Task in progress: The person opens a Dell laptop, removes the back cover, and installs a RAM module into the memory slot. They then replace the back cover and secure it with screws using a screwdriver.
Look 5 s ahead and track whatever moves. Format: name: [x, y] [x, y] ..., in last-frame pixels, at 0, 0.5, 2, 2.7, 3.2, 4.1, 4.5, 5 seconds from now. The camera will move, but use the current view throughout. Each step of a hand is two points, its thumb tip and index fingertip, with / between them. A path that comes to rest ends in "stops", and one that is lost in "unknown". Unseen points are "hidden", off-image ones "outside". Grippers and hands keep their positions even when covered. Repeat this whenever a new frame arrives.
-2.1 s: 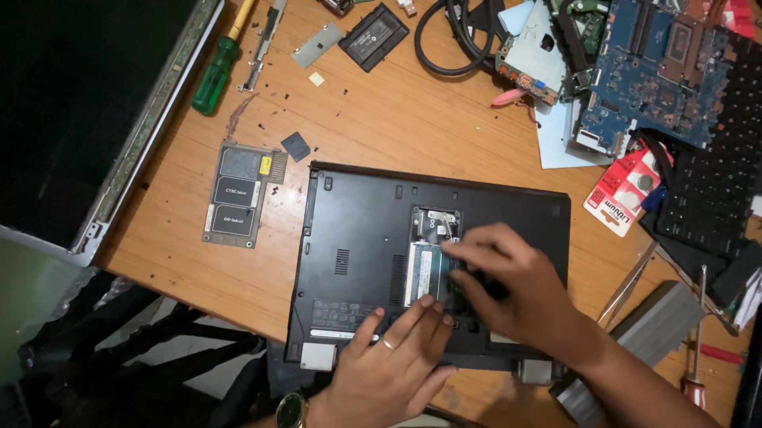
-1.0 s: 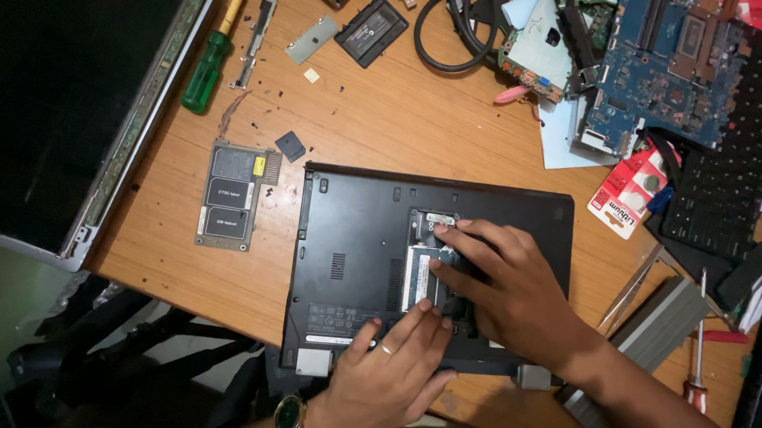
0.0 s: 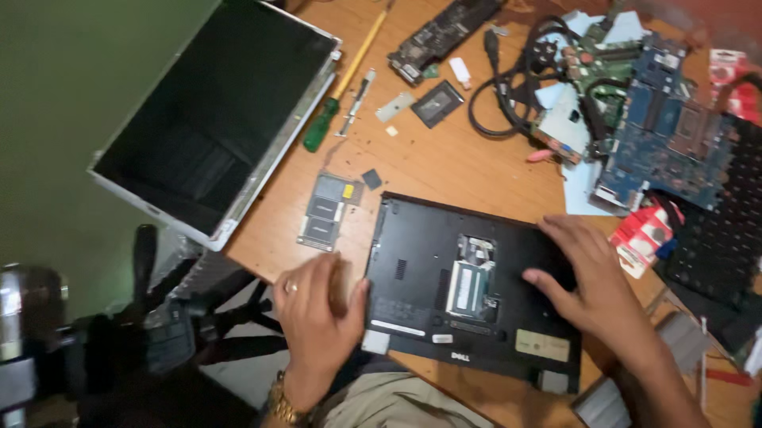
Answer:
black laptop memory cover with grey labelled underside: [327, 210] [324, 216] [316, 197] [315, 204] [341, 214] [470, 301] [467, 303] [448, 311]
left hand: [364, 281]/[335, 255] [328, 248]/[297, 219] [314, 214]/[304, 216] [317, 221]/[287, 204] [321, 238]/[309, 210] [423, 313]/[444, 294] [426, 307]/[434, 320] [430, 295]/[430, 277]
right hand: [531, 272]/[546, 226] [525, 304]/[539, 273] [558, 287]/[569, 272] [557, 287]/[570, 276] [559, 287]/[569, 275] [518, 303]/[525, 276] [515, 313]/[521, 285] [476, 351]/[486, 337]

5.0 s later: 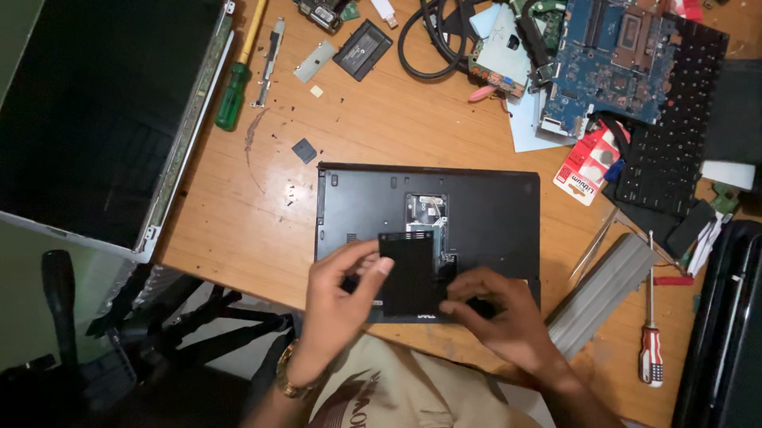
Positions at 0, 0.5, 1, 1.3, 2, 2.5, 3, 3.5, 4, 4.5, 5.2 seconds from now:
black laptop memory cover with grey labelled underside: [411, 275] [421, 267] [436, 236] [432, 230] [431, 232] [426, 233] [432, 229] stops
screwdriver with stars-and-stripes handle: [651, 321] [651, 321] [651, 321] [651, 321] [651, 321] [651, 321] [651, 321] [668, 309] [744, 310] [761, 233] [526, 168]
left hand: [386, 265]/[385, 245] [402, 266]/[395, 239] [413, 240]/[412, 208] [411, 243]/[412, 210] [410, 251]/[410, 199] [418, 267]/[411, 231] [422, 272]/[414, 234] [432, 272]/[422, 232] [436, 278]/[424, 235] stops
right hand: [445, 308]/[453, 291] [453, 290]/[463, 276] [462, 271]/[465, 251] [462, 263]/[462, 244] [462, 267]/[462, 248] [452, 280]/[455, 256] [457, 283]/[462, 258] [673, 316]/[699, 337] [705, 335]/[732, 322] [745, 239]/outside [556, 165]/[584, 118]

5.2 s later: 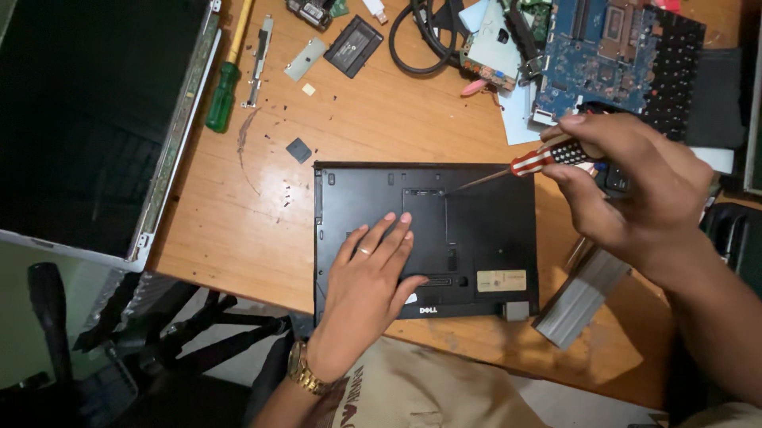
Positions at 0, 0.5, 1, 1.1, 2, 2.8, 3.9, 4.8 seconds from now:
screwdriver with stars-and-stripes handle: [514, 168] [507, 164] [490, 215] [489, 220] [489, 173] [479, 163] [461, 155] [466, 152]
left hand: [423, 281]/[407, 237] [422, 281]/[408, 236] [418, 268]/[405, 230] [413, 240]/[415, 213] [452, 185]/[454, 177] [440, 198]/[441, 171] [438, 305]/[421, 234] [438, 305]/[420, 231]
right hand: [541, 164]/[568, 117] [534, 167]/[554, 125] [546, 258]/[515, 249] [545, 265]/[516, 253] [529, 162]/[535, 130] [525, 158]/[527, 116] [512, 172]/[523, 123] [523, 176]/[512, 116]

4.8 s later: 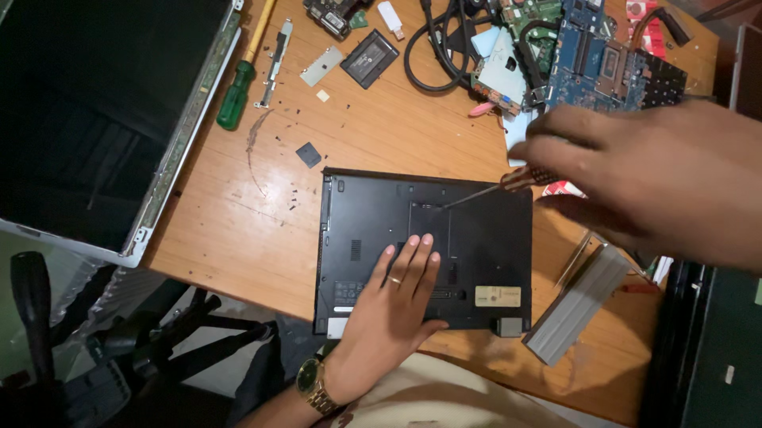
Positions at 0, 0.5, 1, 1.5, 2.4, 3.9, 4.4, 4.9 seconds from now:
screwdriver with stars-and-stripes handle: [505, 183] [519, 187] [506, 185] [516, 190] [510, 203] [517, 220] [513, 197] [503, 208]
right hand: [549, 209]/[538, 150] [541, 196]/[552, 159] [540, 208]/[551, 150] [540, 202]/[592, 179] [576, 230]/[520, 190] [580, 261]/[517, 251] [528, 217]/[547, 181] [536, 234]/[561, 215]

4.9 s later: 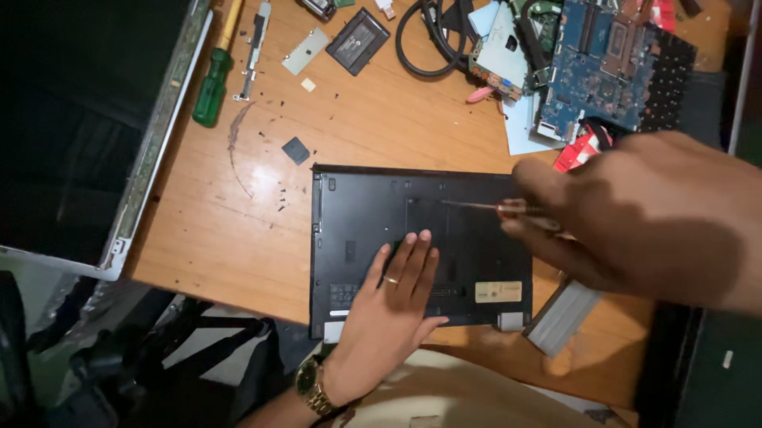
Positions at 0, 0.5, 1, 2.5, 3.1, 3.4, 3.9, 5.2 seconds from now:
screwdriver with stars-and-stripes handle: [501, 208] [512, 189] [493, 195] [487, 202] [485, 199] [480, 209] [467, 183] [471, 190]
left hand: [446, 323]/[431, 251] [446, 325]/[431, 255] [446, 333]/[423, 268] [385, 241]/[410, 197] [381, 250]/[412, 204] [403, 235]/[420, 206] [429, 207]/[433, 195] [270, 303]/[274, 286]
right hand: [536, 236]/[562, 215] [559, 215]/[603, 190] [530, 214]/[553, 187] [507, 227]/[518, 185] [519, 219]/[519, 182] [493, 227]/[504, 192] [515, 210]/[542, 157] [491, 201]/[477, 147]

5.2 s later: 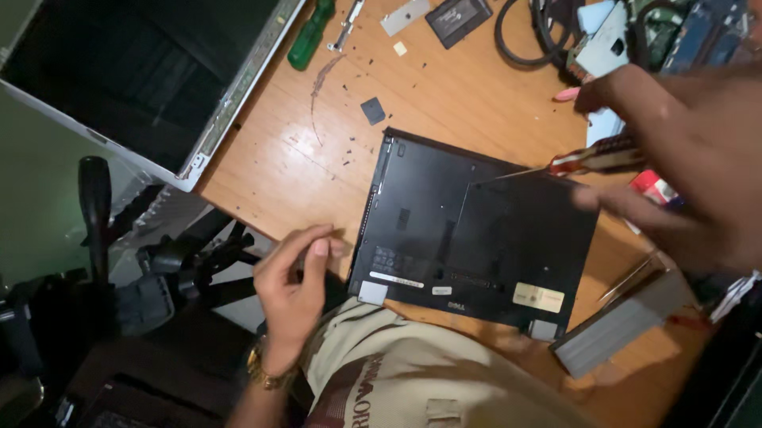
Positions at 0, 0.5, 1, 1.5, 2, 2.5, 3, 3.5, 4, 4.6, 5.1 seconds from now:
screwdriver with stars-and-stripes handle: [557, 165] [540, 181] [545, 172] [540, 180] [538, 181] [545, 183] [551, 202] [541, 271] [568, 264] [550, 251] [509, 287]
tiny screw: hidden hidden hidden hidden hidden hidden hidden [367, 236] [373, 265] [344, 270] hidden
left hand: [325, 238]/[331, 223] [363, 294]/[334, 249] [370, 304]/[351, 263] [325, 195]/[323, 190] [356, 139]/[355, 141] [355, 208]/[357, 206] [349, 241]/[354, 242] [352, 240]/[357, 245] [354, 258]/[366, 265] [322, 265]/[340, 271] [347, 287]/[358, 279]
right hand: [577, 179]/[575, 120] [550, 199]/[546, 173] [556, 194]/[580, 177] [566, 203]/[581, 186] [544, 214]/[552, 175] [575, 203]/[575, 159] [589, 217]/[587, 180] [595, 314]/[600, 253] [625, 301]/[605, 251] [612, 283]/[589, 235] [554, 295]/[546, 268]

